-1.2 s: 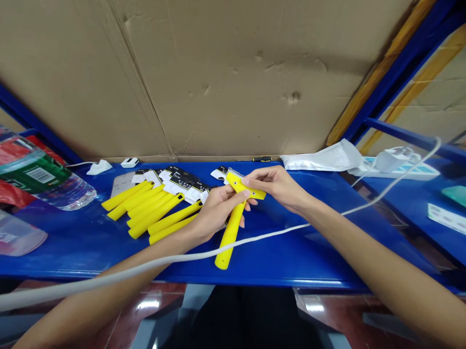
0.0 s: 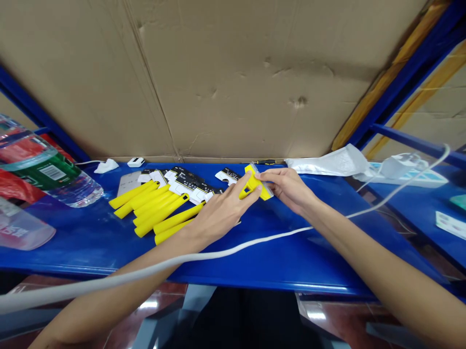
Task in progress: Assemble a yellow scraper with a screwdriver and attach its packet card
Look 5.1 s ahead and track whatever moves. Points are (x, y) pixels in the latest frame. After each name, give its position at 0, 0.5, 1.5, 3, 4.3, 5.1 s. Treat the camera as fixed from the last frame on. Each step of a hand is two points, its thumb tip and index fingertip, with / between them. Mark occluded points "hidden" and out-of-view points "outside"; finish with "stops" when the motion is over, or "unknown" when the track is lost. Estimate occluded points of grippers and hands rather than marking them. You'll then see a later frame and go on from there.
yellow scraper: (249, 189) (251, 190) (223, 194) (229, 199) stops
left hand: (234, 206)/(262, 191) (237, 204)/(257, 199) (236, 177)/(226, 166) (246, 182)/(235, 174) stops
right hand: (252, 178)/(257, 181) (250, 180)/(259, 185) (257, 197)/(250, 200) (253, 197)/(250, 201) (253, 176)/(255, 180) (250, 181)/(255, 179)

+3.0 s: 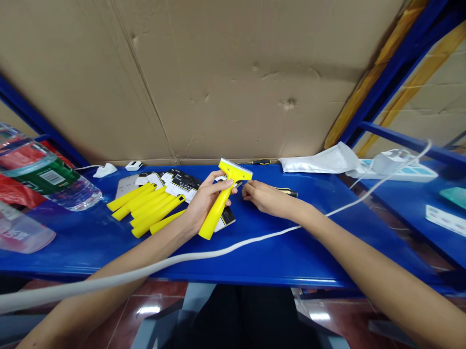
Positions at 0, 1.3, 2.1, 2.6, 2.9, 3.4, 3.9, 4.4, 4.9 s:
yellow scraper: (222, 198) (222, 199) (222, 199) (217, 195) (219, 196) (219, 195) (219, 195) (228, 208) (228, 208)
left hand: (237, 181)/(228, 174) (238, 183)/(228, 175) (238, 183)/(227, 175) (229, 176)/(221, 168) (232, 178)/(224, 169) (232, 178)/(222, 169) (230, 176)/(222, 169) (246, 191)/(240, 183) (246, 193)/(242, 184)
right hand: (248, 196)/(244, 200) (245, 175)/(246, 179) (241, 180)/(247, 178) (244, 177)/(249, 178) (244, 200)/(243, 204) (245, 196)/(244, 199) (244, 184)/(240, 185) (242, 178)/(243, 181) (239, 180)/(245, 180)

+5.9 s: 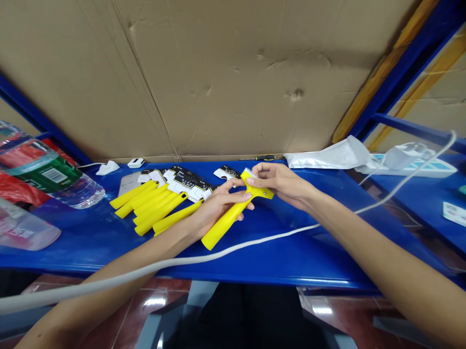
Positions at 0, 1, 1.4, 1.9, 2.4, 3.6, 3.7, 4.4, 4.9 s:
yellow scraper: (234, 207) (225, 194) (222, 193) (221, 192) (221, 192) (221, 193) (221, 193) (222, 195) (213, 199)
black and yellow screwdriver: hidden (275, 178) (283, 168) (275, 148) (288, 146) (281, 151) (278, 150) (282, 153) (271, 133)
left hand: (255, 194)/(249, 186) (238, 176)/(229, 170) (233, 175)/(224, 167) (231, 174)/(223, 167) (232, 174)/(223, 167) (234, 176)/(224, 168) (234, 175)/(223, 167) (235, 177)/(226, 169) (228, 174)/(221, 170)
right hand: (246, 187)/(255, 178) (264, 183)/(269, 181) (268, 153)/(272, 160) (271, 150)/(280, 146) (281, 143)/(301, 127) (274, 154)/(292, 126) (272, 156)/(289, 128) (274, 157)/(294, 126) (266, 157)/(291, 109)

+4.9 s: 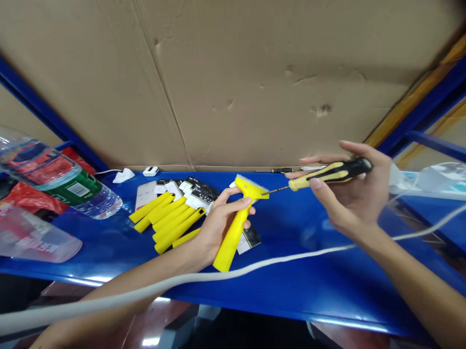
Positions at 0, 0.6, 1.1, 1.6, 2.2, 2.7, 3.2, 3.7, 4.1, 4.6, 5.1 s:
yellow scraper: (237, 223) (199, 206) (202, 208) (202, 207) (203, 212) (202, 208) (207, 212) stops
black and yellow screwdriver: (322, 175) (246, 139) (242, 143) (241, 155) (243, 156) (254, 150) (259, 163) (255, 166) (247, 170) (249, 169) (257, 165)
left hand: (255, 199)/(244, 190) (211, 179)/(206, 177) (215, 185)/(208, 184) (213, 186)/(208, 184) (217, 189)/(210, 185) (214, 187)/(206, 186) (219, 192)/(211, 186) stops
right hand: (301, 188)/(344, 148) (244, 148)/(240, 133) (240, 156)/(234, 132) (241, 167)/(232, 156) (239, 163)/(234, 157) (253, 160)/(244, 155) (265, 173)/(250, 175) (257, 175)/(243, 172) (250, 177)/(237, 176) (252, 173)/(240, 173) (262, 172)/(249, 169)

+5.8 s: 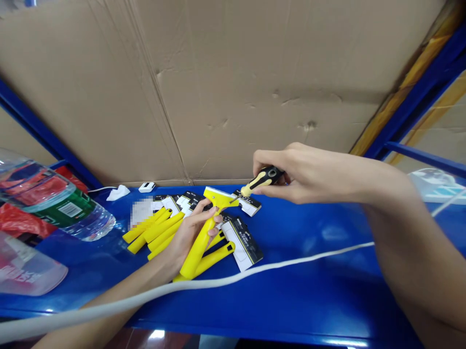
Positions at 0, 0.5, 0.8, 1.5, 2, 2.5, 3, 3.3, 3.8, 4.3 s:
black and yellow screwdriver: (258, 181) (258, 182) (256, 180) (260, 187) (259, 187) (257, 185) (256, 182) (251, 185) (248, 186) (247, 188)
right hand: (257, 192)/(264, 184) (252, 190)/(242, 184) (249, 187)/(243, 193) (259, 196)/(245, 200) (254, 196)/(244, 198) (251, 192)/(244, 195) (251, 189)/(244, 195) (242, 193)/(236, 195) (240, 194)/(234, 198) (241, 196)/(234, 200)

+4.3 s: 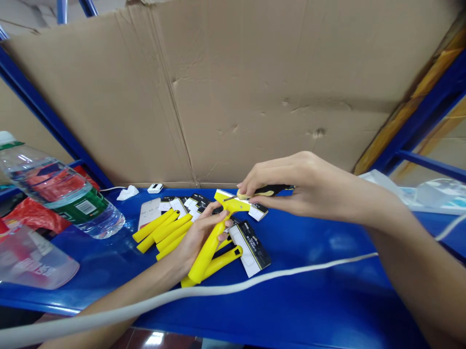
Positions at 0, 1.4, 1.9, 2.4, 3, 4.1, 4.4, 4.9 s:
yellow scraper: (214, 236) (221, 239) (224, 247) (220, 240) stops
black and yellow screwdriver: (261, 192) (284, 211) (287, 222) (255, 186) (248, 180) (241, 180) (245, 175) (245, 177)
left hand: (231, 212)/(225, 204) (238, 219)/(229, 211) (246, 226)/(235, 219) (238, 220)/(231, 212) (236, 218)/(227, 209) stops
right hand: (255, 199)/(247, 203) (287, 222)/(296, 204) (288, 234)/(293, 217) (244, 193)/(251, 189) (246, 184)/(246, 187) (242, 189)/(235, 187) (238, 183)/(239, 178) (241, 186)/(238, 179)

